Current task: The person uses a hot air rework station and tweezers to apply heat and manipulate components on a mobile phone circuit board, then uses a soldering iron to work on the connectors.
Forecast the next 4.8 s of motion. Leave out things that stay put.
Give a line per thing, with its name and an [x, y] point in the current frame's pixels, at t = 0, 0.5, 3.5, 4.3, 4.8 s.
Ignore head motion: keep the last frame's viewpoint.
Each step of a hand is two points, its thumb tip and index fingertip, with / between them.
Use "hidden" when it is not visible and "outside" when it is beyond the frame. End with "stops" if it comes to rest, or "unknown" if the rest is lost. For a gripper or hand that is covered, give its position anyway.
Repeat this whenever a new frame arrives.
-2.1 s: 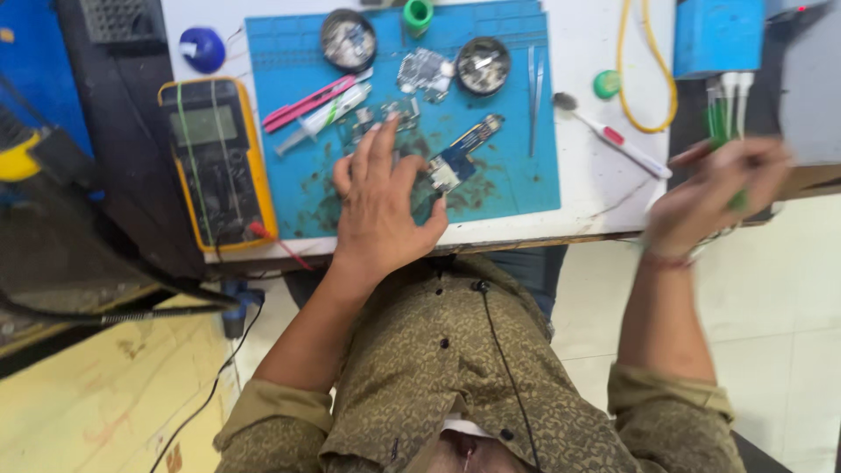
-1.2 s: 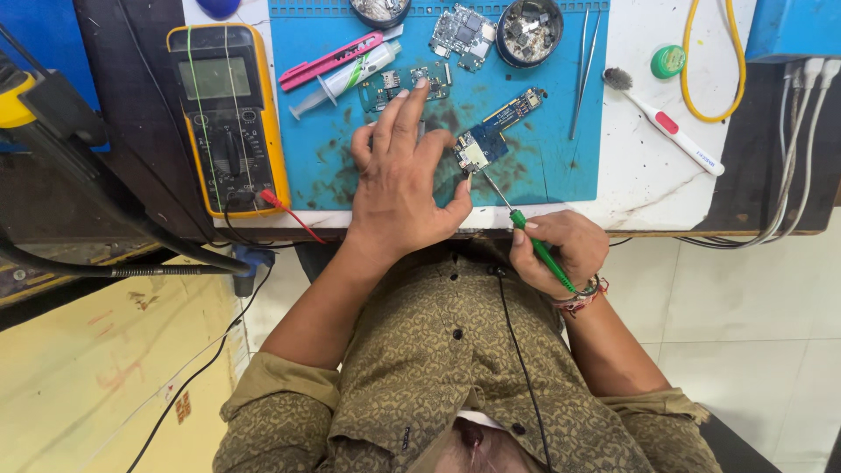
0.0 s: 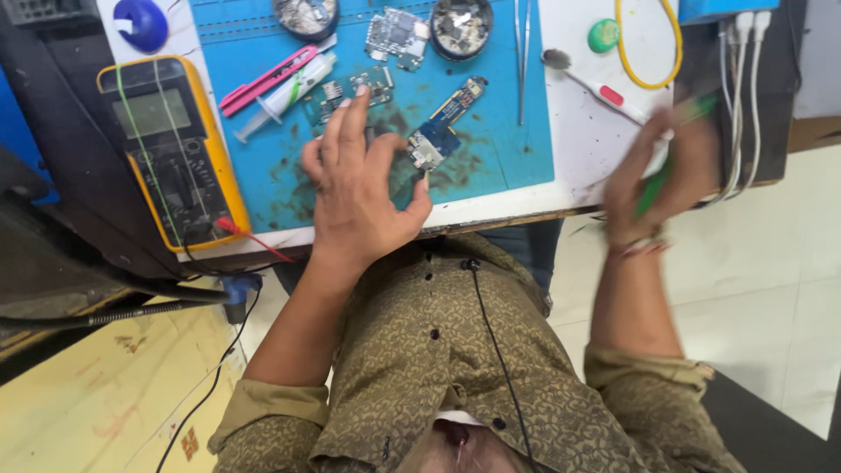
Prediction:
green-handled soldering iron: [668, 164] outside hidden [561, 239] [506, 234]
right hand: [662, 123]/[670, 111] [784, 9]/outside unknown

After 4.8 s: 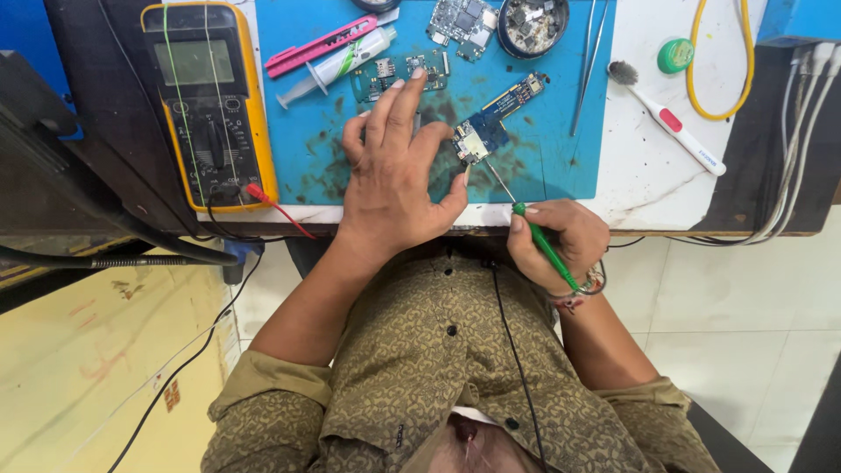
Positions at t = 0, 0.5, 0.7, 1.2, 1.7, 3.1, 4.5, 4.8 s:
green-handled soldering iron: [539, 238] [534, 238] [534, 238] [531, 241] [580, 207] [621, 98] [568, 206] [566, 211]
left hand: [461, 178]/[443, 131] [460, 178]/[443, 131] [460, 178]/[442, 131] [460, 178]/[442, 131] [460, 180]/[444, 130] [458, 179]/[443, 131] [522, 283]/[516, 147] [526, 283]/[516, 147]
right hand: [520, 213]/[536, 214] [515, 214]/[529, 218] [514, 215]/[528, 217] [514, 215]/[527, 218] [557, 180]/[572, 176] [588, 67]/[599, 69] [549, 188]/[555, 182] [546, 196]/[551, 188]

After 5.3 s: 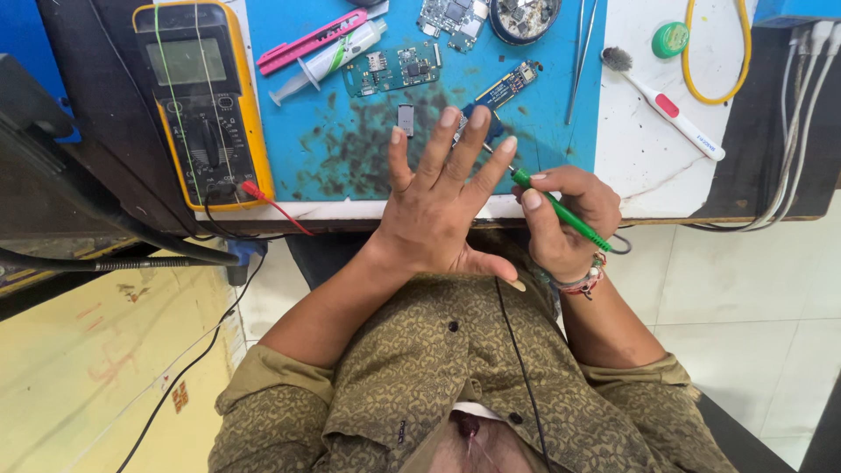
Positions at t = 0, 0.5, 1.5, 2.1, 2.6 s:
green-handled soldering iron: [555, 205] [558, 204] [560, 210] [543, 213] [528, 199]
left hand: [518, 277]/[508, 140] [519, 274]/[506, 139] [518, 258]/[513, 147] [482, 178]/[484, 174] [464, 167]/[460, 166]
right hand: [537, 186]/[541, 179] [538, 187]/[545, 179] [540, 196]/[548, 184] [559, 226]/[540, 195] [598, 237]/[557, 192]

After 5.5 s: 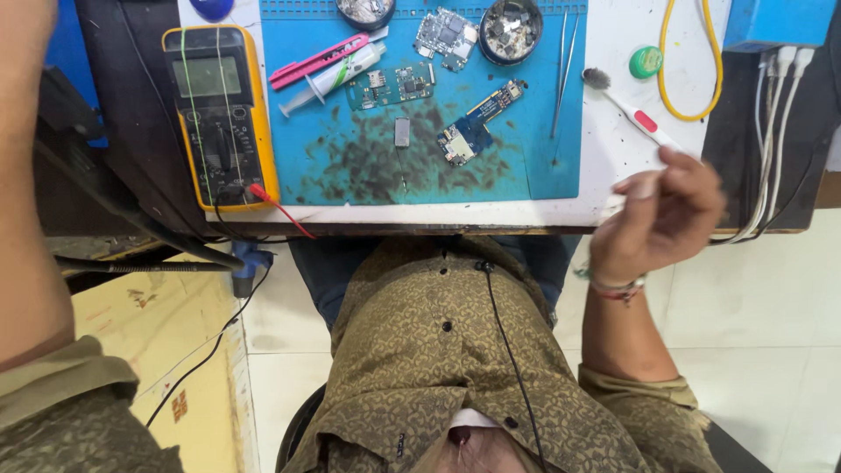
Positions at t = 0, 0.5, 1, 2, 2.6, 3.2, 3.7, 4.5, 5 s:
black-handled soldering iron: hidden hidden [689, 177] [522, 239] stops
right hand: [655, 175]/[680, 167] [548, 212]/[560, 203] [670, 191]/[698, 134] [511, 223]/[521, 222] [507, 221]/[518, 220] stops

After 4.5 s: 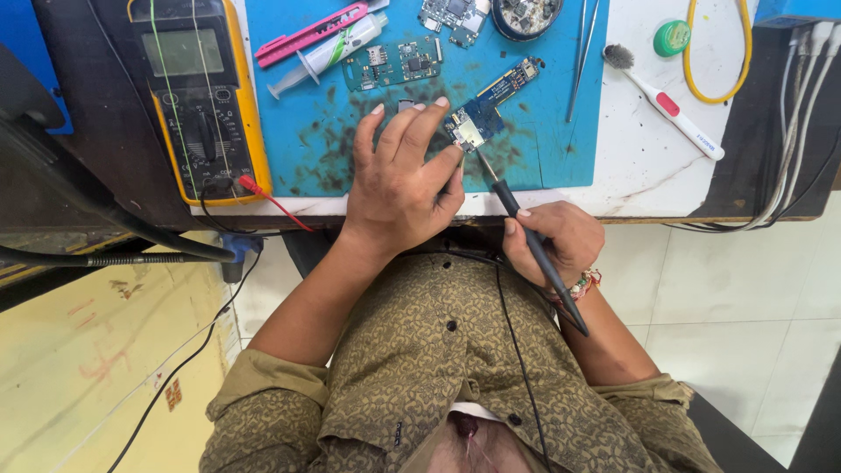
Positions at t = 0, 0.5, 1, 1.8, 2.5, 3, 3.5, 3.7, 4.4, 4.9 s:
blue phone circuit board: [486, 108] [486, 108] [486, 108] [486, 108] [486, 108] [486, 108] [486, 108] [486, 108] [487, 112] [483, 132]
black-handled soldering iron: [528, 234] [527, 233] [529, 232] [529, 232] [529, 234] [530, 233] [530, 232] [532, 233] [522, 114] [527, 147]
right hand: [513, 214]/[525, 217] [512, 216]/[522, 217] [514, 215]/[525, 216] [515, 214]/[526, 215] [514, 215]/[525, 218] [516, 215]/[527, 216] [516, 215]/[526, 217] [519, 215]/[529, 215] [515, 129]/[513, 79] [494, 154]/[523, 105]

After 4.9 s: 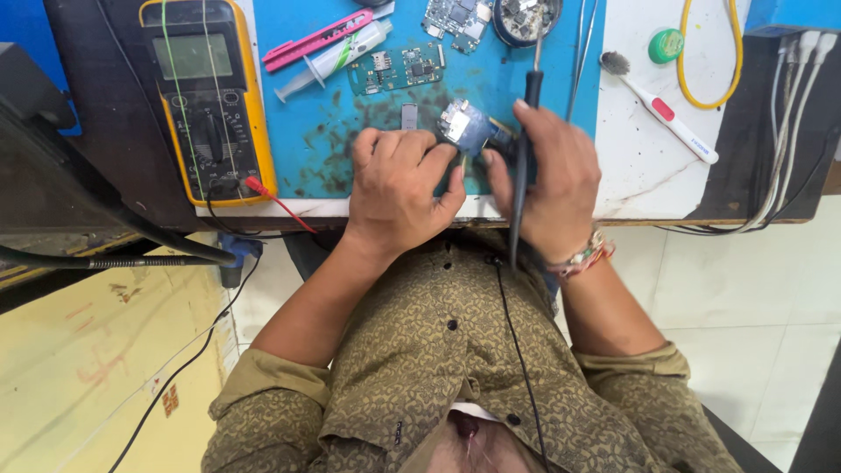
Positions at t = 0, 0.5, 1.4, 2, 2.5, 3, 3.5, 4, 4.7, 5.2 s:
blue phone circuit board: [482, 131] [458, 133] [455, 138] stops
black-handled soldering iron: [526, 145] [531, 184] [529, 203] [526, 199] [526, 199] [526, 199] [523, 198] [549, 189] [582, 206] [576, 198]
left hand: [459, 171]/[450, 154] [469, 169]/[431, 127] [468, 186]/[444, 140] [469, 184]/[445, 140] [468, 184]/[445, 140] [467, 182]/[445, 141] [468, 182]/[445, 143] [470, 183]/[430, 125] [446, 177]/[440, 137] [448, 176]/[441, 152]
right hand: [493, 153]/[522, 103] [516, 190]/[525, 156] [506, 180]/[523, 181] [506, 177]/[521, 177] [505, 177]/[520, 176] [504, 179]/[521, 177] [503, 181]/[517, 179] [535, 175]/[549, 163] [557, 189]/[566, 184] [546, 182]/[554, 179]

